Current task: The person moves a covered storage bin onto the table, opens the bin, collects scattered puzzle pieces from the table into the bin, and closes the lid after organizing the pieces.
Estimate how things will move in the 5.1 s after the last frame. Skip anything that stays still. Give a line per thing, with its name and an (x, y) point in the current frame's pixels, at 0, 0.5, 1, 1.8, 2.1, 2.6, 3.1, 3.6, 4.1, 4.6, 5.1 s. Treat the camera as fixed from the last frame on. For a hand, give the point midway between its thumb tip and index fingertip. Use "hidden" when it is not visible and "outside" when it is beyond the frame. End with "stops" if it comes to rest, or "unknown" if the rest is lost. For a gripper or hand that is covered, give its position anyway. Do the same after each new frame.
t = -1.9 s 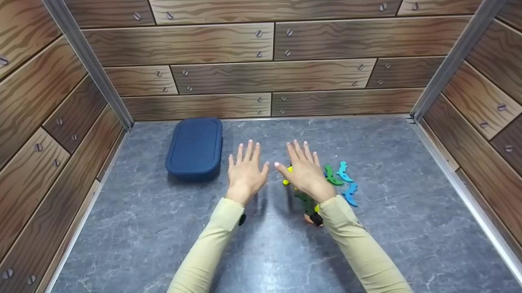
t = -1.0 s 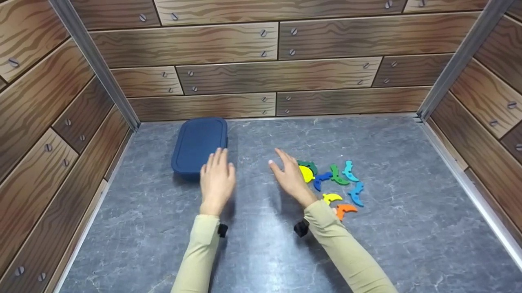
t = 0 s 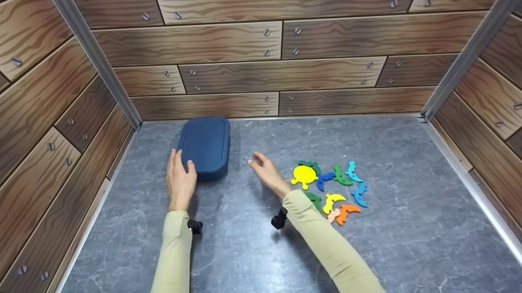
dark blue bin lid: (205, 144) (205, 144) (203, 144) (202, 144) (203, 145) (206, 147) (209, 150) (212, 150) (215, 153) (218, 154) (221, 156)
dark blue storage bin: (208, 175) (208, 175) (199, 177) (198, 175) (199, 176) (201, 179) (205, 180) (209, 182) (212, 185) (215, 187) (217, 190)
left hand: (196, 159) (187, 160) (184, 160) (187, 159) (187, 160) (190, 162) (192, 164) (196, 165) (198, 168) (201, 169) (204, 171)
right hand: (260, 160) (246, 160) (240, 156) (235, 157) (236, 157) (238, 160) (241, 161) (244, 163) (248, 165) (250, 166) (254, 168)

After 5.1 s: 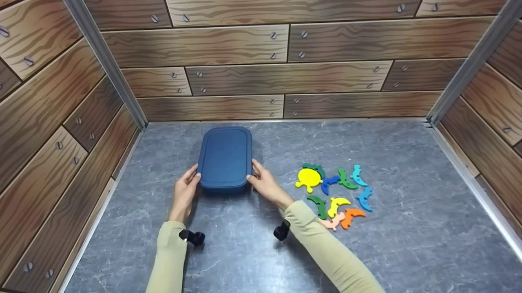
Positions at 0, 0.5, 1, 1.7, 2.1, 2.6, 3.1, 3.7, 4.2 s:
dark blue bin lid: (226, 157) (229, 159) (230, 160) (236, 164) (239, 166) (243, 168) (248, 170) (253, 173) (256, 176)
dark blue storage bin: (224, 190) (227, 192) (229, 195) (235, 198) (238, 201) (242, 203) (248, 207) (253, 211) (255, 215)
left hand: (209, 172) (211, 174) (214, 176) (219, 180) (220, 182) (224, 184) (229, 187) (233, 190) (235, 194)
right hand: (259, 170) (261, 172) (264, 175) (270, 178) (273, 179) (277, 182) (283, 185) (287, 188) (290, 192)

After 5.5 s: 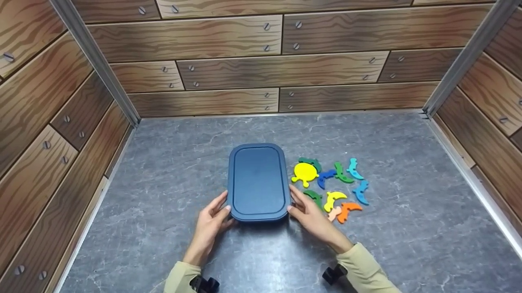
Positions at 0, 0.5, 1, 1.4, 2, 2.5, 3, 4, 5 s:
left hand: (237, 201) (238, 206) (240, 206) (251, 213) (254, 214) (254, 214) (249, 209) (239, 206) (240, 206)

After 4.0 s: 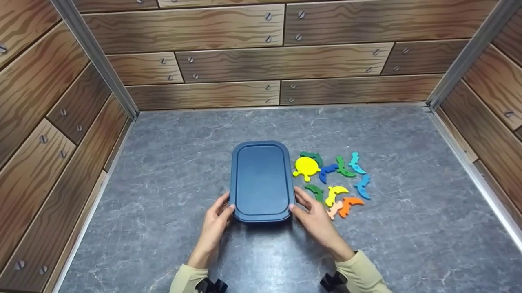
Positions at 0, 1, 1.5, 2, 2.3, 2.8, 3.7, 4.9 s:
dark blue bin lid: (262, 181) (262, 180) (262, 179) (261, 179) (261, 178) (259, 179) (250, 176) (219, 177)
left hand: (240, 201) (241, 200) (241, 198) (240, 198) (239, 198) (238, 201) (228, 199) (199, 201)
right hand: (299, 197) (299, 197) (298, 195) (300, 193) (299, 193) (298, 196) (288, 195) (259, 194)

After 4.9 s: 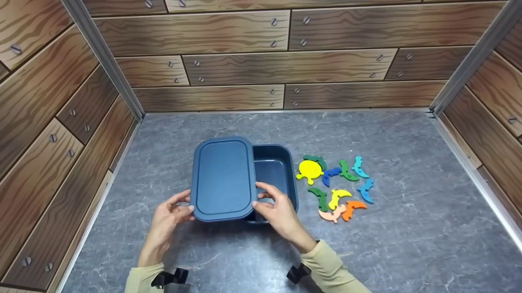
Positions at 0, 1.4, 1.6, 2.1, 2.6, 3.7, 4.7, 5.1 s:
dark blue bin lid: (223, 178) (197, 182) (195, 183) (191, 185) (190, 188) (198, 191) stops
left hand: (203, 202) (175, 205) (173, 206) (170, 207) (171, 208) (177, 210) (184, 212) (185, 213)
right hand: (263, 196) (235, 201) (231, 203) (225, 208) (222, 214) unknown

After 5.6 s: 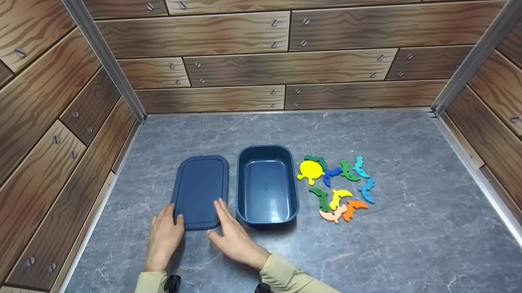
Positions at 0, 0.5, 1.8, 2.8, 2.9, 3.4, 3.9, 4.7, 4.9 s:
left hand: (187, 211) (200, 205) (245, 191) (250, 187) stops
right hand: (222, 216) (222, 216) (272, 198) (311, 193) (315, 193) (337, 193) (349, 198) (350, 205) (349, 206)

